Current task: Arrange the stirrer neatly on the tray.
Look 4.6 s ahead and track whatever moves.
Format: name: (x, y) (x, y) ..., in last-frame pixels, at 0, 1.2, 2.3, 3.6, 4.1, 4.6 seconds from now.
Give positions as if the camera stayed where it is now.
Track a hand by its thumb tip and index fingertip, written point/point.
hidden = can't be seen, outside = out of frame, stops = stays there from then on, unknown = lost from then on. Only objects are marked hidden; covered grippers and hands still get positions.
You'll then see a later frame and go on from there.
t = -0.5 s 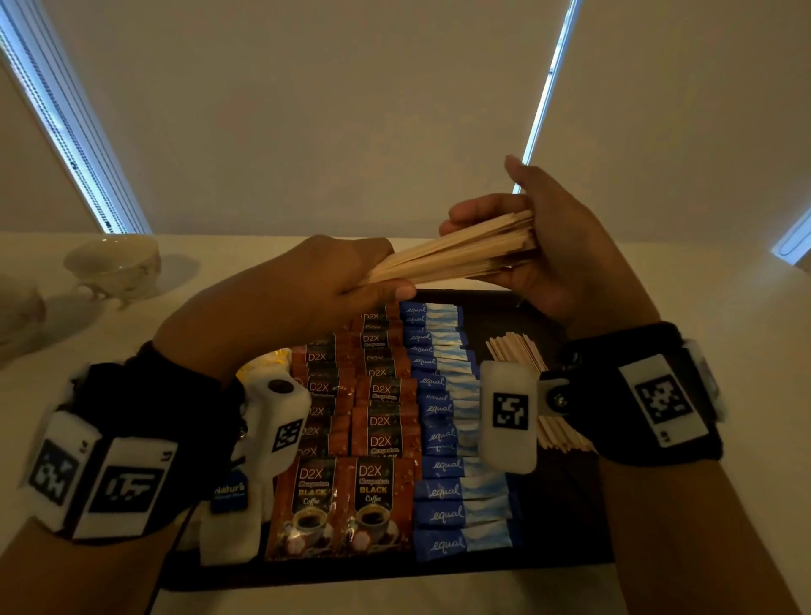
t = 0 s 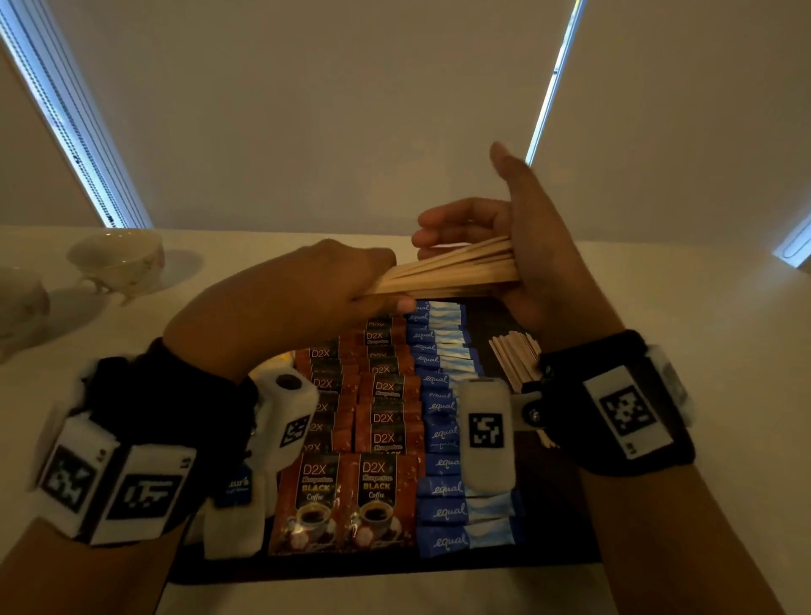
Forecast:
bundle of wooden stirrers: (437, 271) (394, 245) (409, 244) (421, 268) (380, 303) (381, 275)
left hand: (417, 299)/(397, 288) (335, 176)/(365, 151) (353, 180)/(389, 153) (436, 306)/(410, 275) (375, 327)/(353, 318) (377, 279)/(357, 269)
right hand: (495, 150)/(423, 219) (388, 261)/(405, 267) (406, 252)/(414, 260) (432, 145)/(410, 177) (383, 318)/(388, 310) (385, 274)/(399, 285)

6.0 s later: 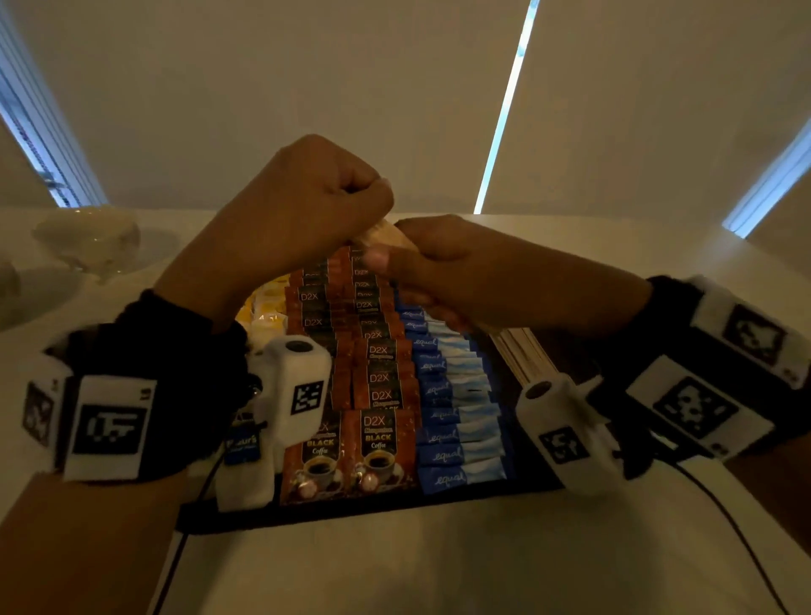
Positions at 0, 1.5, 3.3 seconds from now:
bundle of wooden stirrers: (387, 237) (531, 344) (525, 350)
left hand: (390, 175)/(360, 228) (353, 103)/(357, 165) (376, 145)/(367, 195)
right hand: (365, 248)/(391, 284) (535, 334)/(545, 330) (488, 334)/(524, 311)

